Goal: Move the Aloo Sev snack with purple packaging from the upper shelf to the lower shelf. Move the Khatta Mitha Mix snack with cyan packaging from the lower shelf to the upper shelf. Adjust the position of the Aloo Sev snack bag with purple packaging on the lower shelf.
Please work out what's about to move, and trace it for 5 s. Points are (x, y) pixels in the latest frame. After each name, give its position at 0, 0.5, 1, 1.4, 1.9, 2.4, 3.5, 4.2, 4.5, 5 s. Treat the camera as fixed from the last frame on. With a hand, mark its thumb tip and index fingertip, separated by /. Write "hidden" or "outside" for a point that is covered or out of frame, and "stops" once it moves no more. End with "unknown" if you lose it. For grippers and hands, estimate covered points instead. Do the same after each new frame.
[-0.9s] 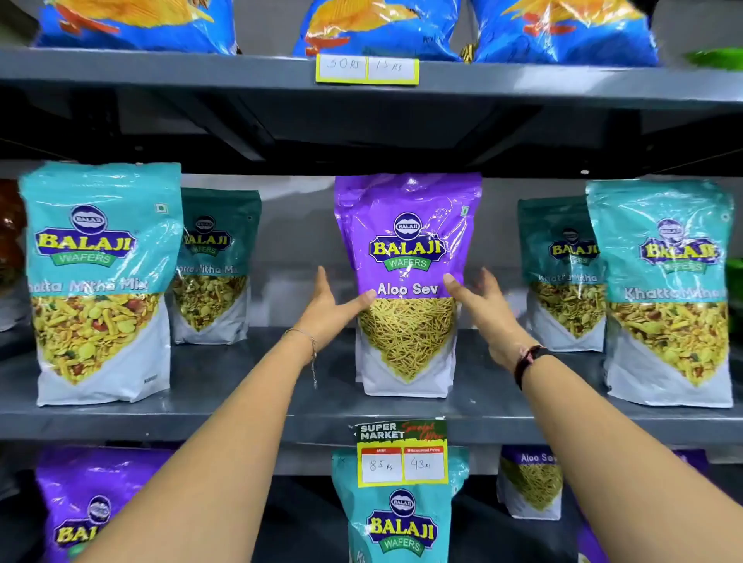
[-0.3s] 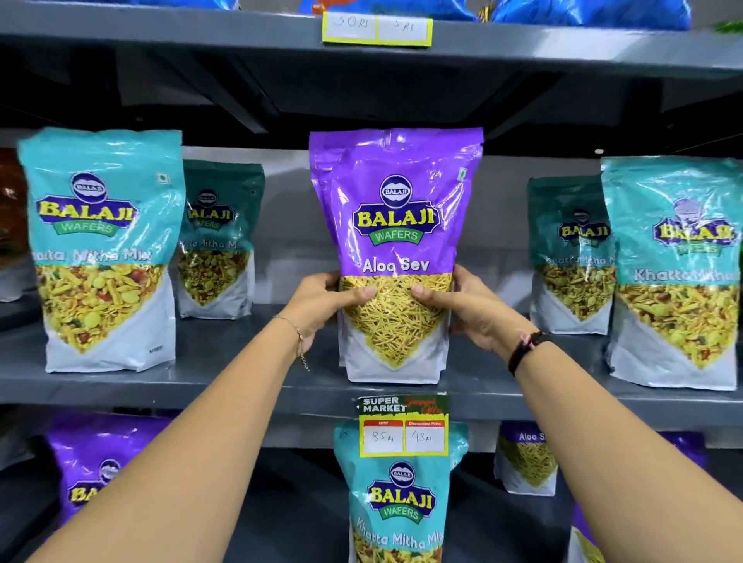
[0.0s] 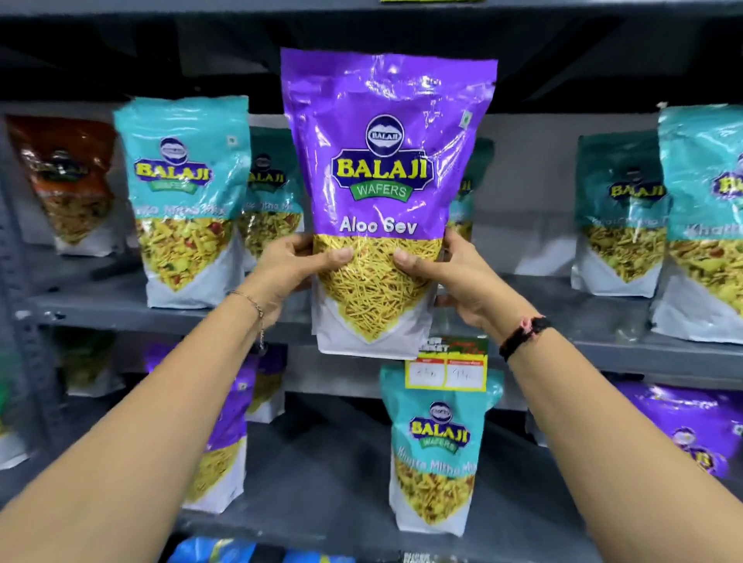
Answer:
purple Aloo Sev snack bag: (381, 209) (277, 388) (322, 435) (327, 427) stops
cyan Khatta Mitha Mix snack bag: (438, 453) (438, 453) (438, 453) (438, 453) (438, 453) (445, 448) (511, 254) (462, 212) (462, 214) (453, 309)
left hand: (349, 257)/(344, 247) (251, 451)/(247, 423) (301, 478)/(297, 447) (312, 461)/(305, 435) (382, 469)/(372, 449) (427, 492)/(409, 452) (470, 327)/(430, 278) (442, 252)/(416, 231) (433, 249)/(406, 227) (302, 422)/(288, 403)
right hand: (394, 257)/(406, 230) (286, 452)/(310, 401) (321, 470)/(342, 435) (333, 459)/(352, 430) (438, 458)/(453, 454) (446, 505)/(458, 466) (511, 351)/(529, 296) (467, 261)/(484, 235) (472, 258)/(511, 232) (366, 473)/(378, 432)

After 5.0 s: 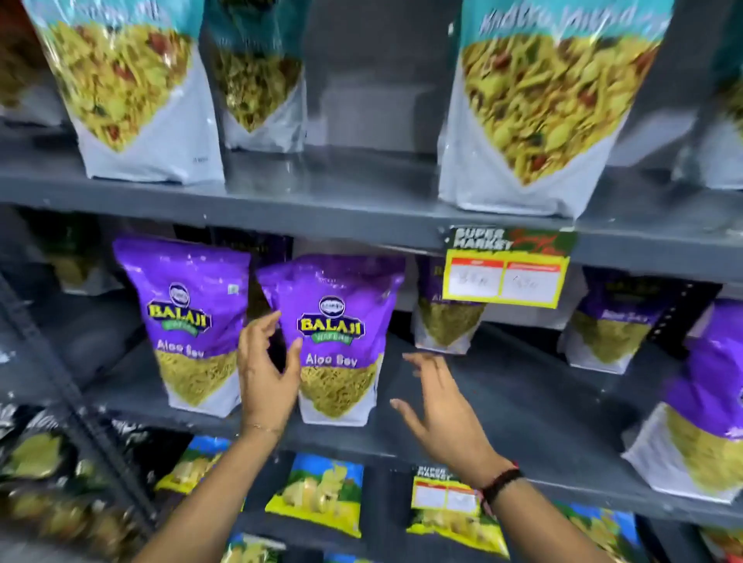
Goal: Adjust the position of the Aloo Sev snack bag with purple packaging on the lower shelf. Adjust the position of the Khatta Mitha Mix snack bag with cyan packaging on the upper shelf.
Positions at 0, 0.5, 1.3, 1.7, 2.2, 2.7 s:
purple Aloo Sev snack bag: (333, 345) (337, 341) (459, 366) (458, 365) (472, 374) (472, 374)
left hand: (301, 338)/(283, 314) (329, 406)/(316, 365) (430, 431)/(418, 386) (425, 437)/(415, 391) (377, 339)/(371, 315) (492, 104)/(419, 51)
right hand: (380, 400)/(396, 353) (362, 411)/(376, 384) (467, 445)/(480, 408) (465, 446)/(478, 409) (529, 380)/(544, 359) (614, 111)/(675, 70)

